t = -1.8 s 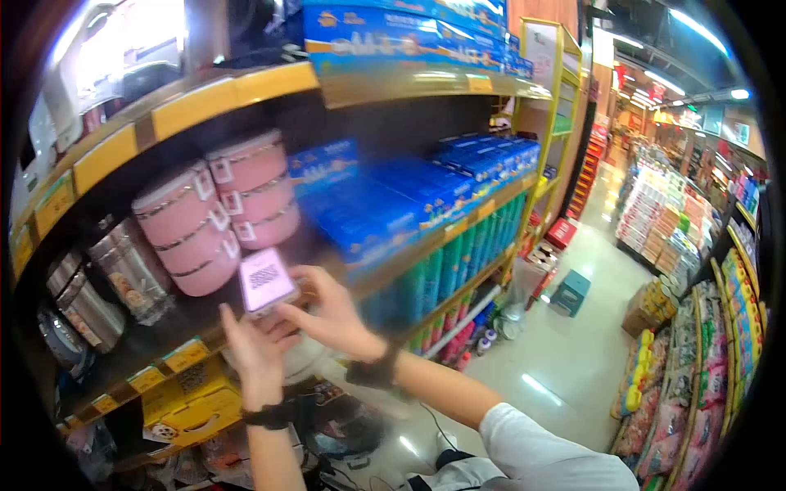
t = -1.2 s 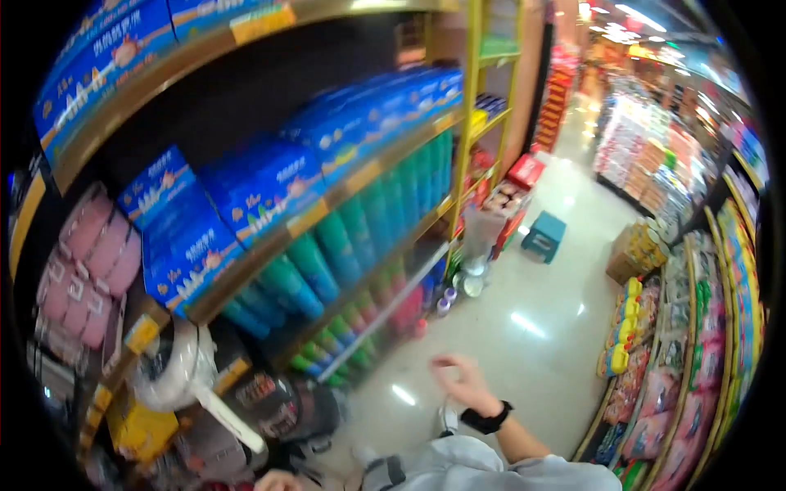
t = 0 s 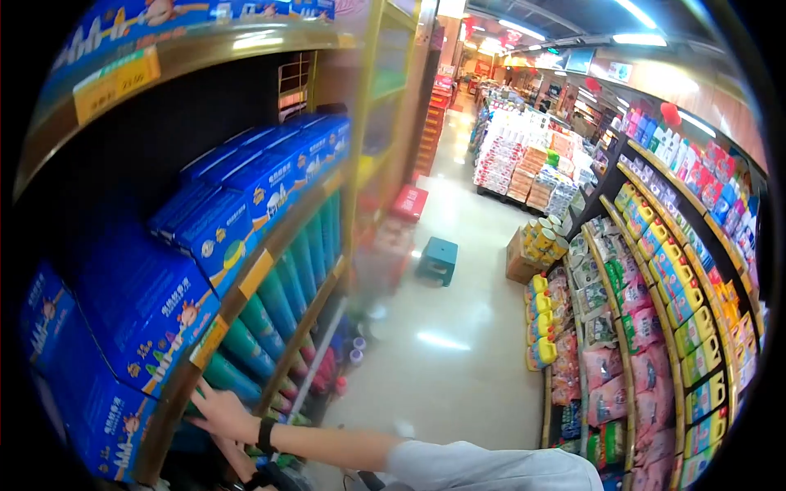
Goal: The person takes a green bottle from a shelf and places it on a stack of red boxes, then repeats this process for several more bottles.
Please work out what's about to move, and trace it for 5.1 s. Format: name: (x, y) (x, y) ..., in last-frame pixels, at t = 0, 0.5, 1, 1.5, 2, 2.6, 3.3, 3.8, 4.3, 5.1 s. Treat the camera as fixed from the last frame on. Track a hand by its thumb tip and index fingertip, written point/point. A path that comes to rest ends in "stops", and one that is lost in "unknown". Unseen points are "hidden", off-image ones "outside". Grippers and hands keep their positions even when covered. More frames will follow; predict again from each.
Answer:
teal-green spray bottle: (221, 413) (233, 414) (359, 380) (501, 291) (519, 225) (531, 191) (524, 158) (512, 142) (494, 125) (463, 106)
left hand: (231, 408)/(214, 405) (256, 395)/(247, 391) (355, 385)/(351, 380) (454, 334)/(454, 334) (486, 266)/(488, 270) (505, 221)/(507, 227) (505, 181)/(507, 185) (494, 163)/(496, 168) (481, 143)/(481, 148) (453, 124)/(454, 127)
right hand: (194, 416)/(185, 379) (231, 465)/(204, 441) (406, 395)/(377, 360) (519, 291)/(523, 260) (527, 224)/(531, 207) (538, 189)/(540, 178) (531, 155)/(531, 146) (516, 137)/(517, 131) (501, 121)/(501, 115) (467, 102)/(468, 97)

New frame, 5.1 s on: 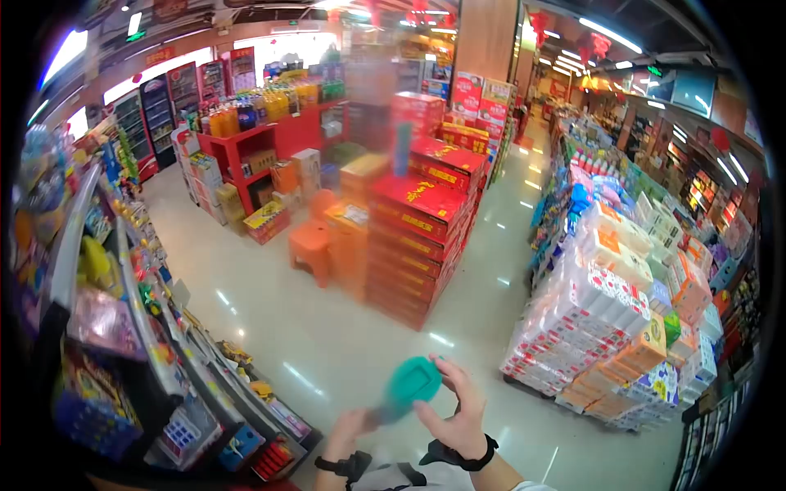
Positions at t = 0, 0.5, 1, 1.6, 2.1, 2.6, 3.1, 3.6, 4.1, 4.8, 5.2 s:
teal-green spray bottle: (408, 388) (413, 264) (430, 188) (419, 154) (417, 147) (418, 148) (417, 145) (417, 146) (417, 146) hidden hidden
left hand: (367, 410)/(375, 414) (380, 304)/(384, 312) (413, 231)/(412, 231) (409, 185)/(406, 182) (411, 173)/(406, 171) (413, 176)/(406, 174) (414, 173)/(407, 174) (409, 175)/(407, 176) (446, 206)/(452, 210) (434, 368)/(434, 376) (491, 460)/(481, 460)
right hand: (417, 403)/(438, 363) (429, 245)/(442, 219) (440, 170)/(450, 153) (416, 140)/(428, 126) (414, 135)/(424, 124) (416, 135)/(424, 125) (415, 132)/(422, 123) (433, 138)/(437, 133) (485, 162)/(487, 161) (524, 369)/(530, 372) outside

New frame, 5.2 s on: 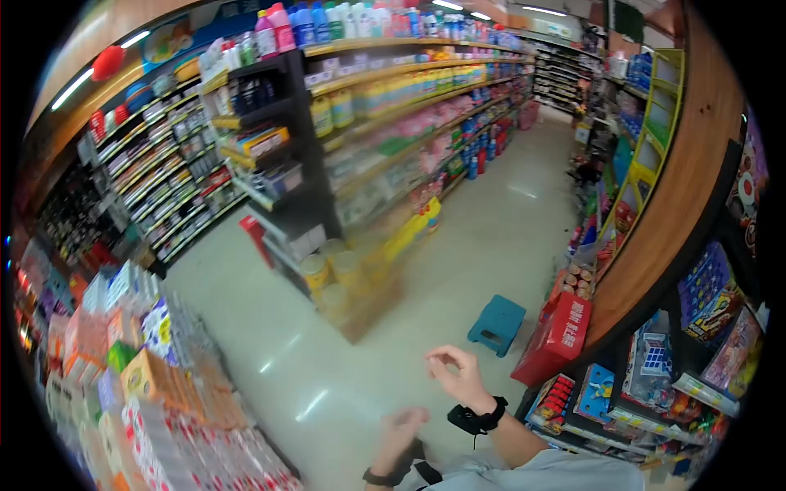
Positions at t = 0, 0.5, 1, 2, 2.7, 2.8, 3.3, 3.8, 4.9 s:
left hand: (416, 413)/(421, 415) (372, 257)/(381, 266) (445, 180)/(449, 188) (480, 148)/(481, 150) (517, 136)/(519, 139) (522, 135)/(524, 139) (535, 127)/(536, 130) (546, 126)/(547, 129) (587, 137)/(587, 139)
right hand: (427, 364)/(423, 357) (385, 350)/(385, 348) (436, 233)/(433, 240) (485, 118)/(483, 122) (520, 109)/(519, 113) (526, 110)/(525, 114) (561, 118)/(558, 120) (577, 122)/(576, 124) (606, 131)/(612, 130)

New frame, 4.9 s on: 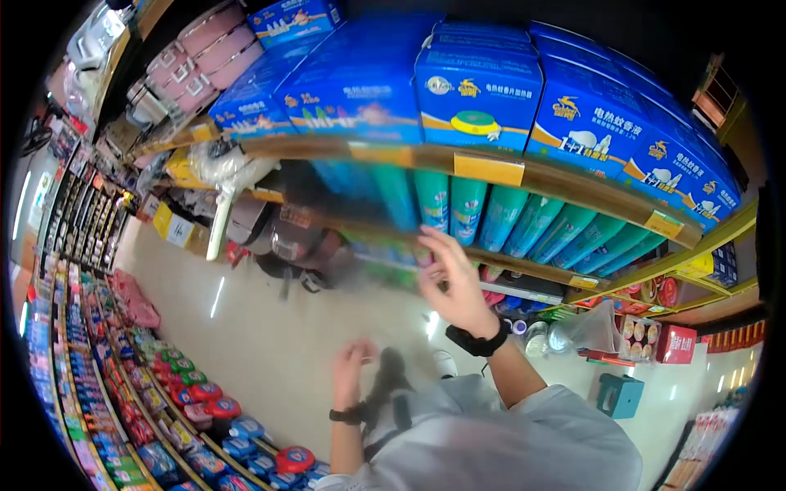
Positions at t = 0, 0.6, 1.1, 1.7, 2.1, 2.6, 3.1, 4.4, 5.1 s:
teal-green spray bottle: (395, 196) (391, 199) (411, 226) (407, 266) (469, 350) (537, 490) outside outside hidden
left hand: (361, 345)/(369, 346) (382, 252)/(385, 247) (383, 236)/(390, 231) (368, 245)/(377, 249) (447, 355)/(456, 353) (522, 483)/(516, 484) outside outside unknown
right hand: (421, 277)/(421, 238) (358, 185)/(380, 160) (334, 198)/(353, 171) (320, 249)/(358, 230) (432, 429)/(502, 446) outside unknown

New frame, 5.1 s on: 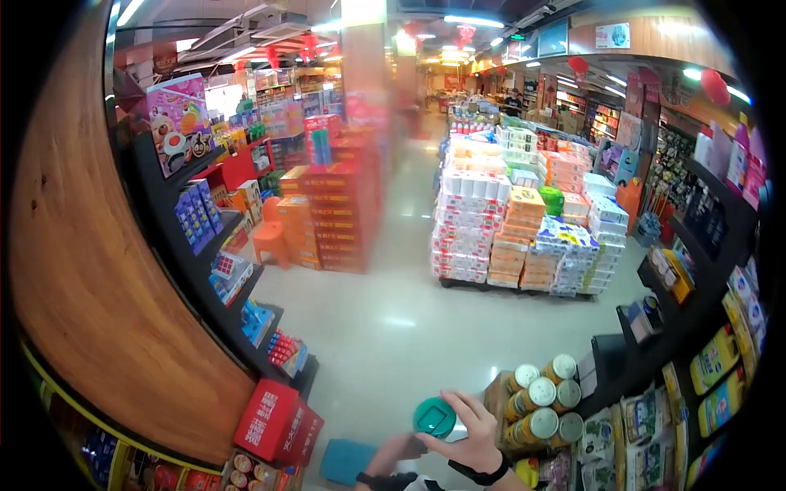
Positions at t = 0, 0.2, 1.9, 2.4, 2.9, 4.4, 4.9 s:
teal-green spray bottle: (432, 421) (422, 382) (357, 211) (343, 191) (348, 159) (336, 143) (335, 143)
left hand: (419, 438)/(424, 439) (408, 411)/(411, 409) (342, 243)/(344, 248) (329, 212)/(332, 216) (342, 176)/(344, 178) (330, 159)/(332, 159) (330, 154)/(333, 155)
right hand: (420, 431)/(443, 394) (412, 377)/(431, 339) (349, 182)/(352, 167) (341, 170)/(345, 160) (351, 143)/(354, 135) (328, 133)/(333, 126) (329, 134)/(333, 128)

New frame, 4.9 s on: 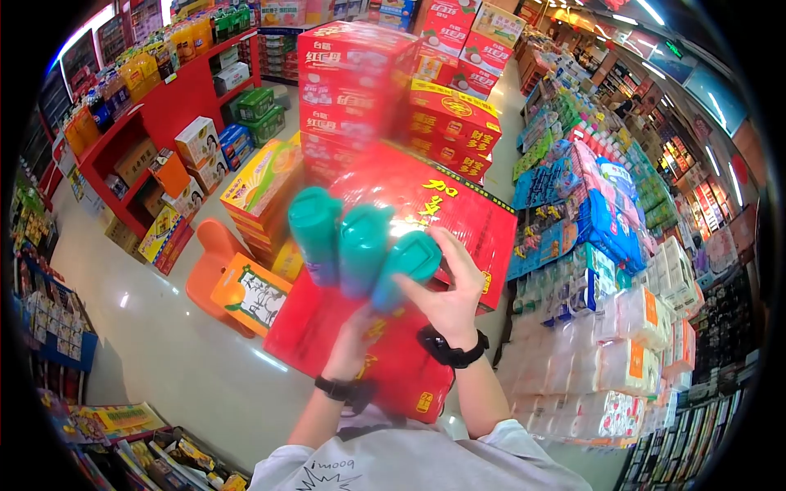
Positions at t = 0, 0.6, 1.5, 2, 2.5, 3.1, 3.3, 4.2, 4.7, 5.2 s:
left hand: (372, 315)/(381, 303) (366, 315)/(376, 308) (374, 363)/(386, 353) outside outside outside outside outside outside outside
right hand: (397, 275)/(434, 232) (407, 274)/(433, 226) (532, 472)/(566, 453) outside unknown

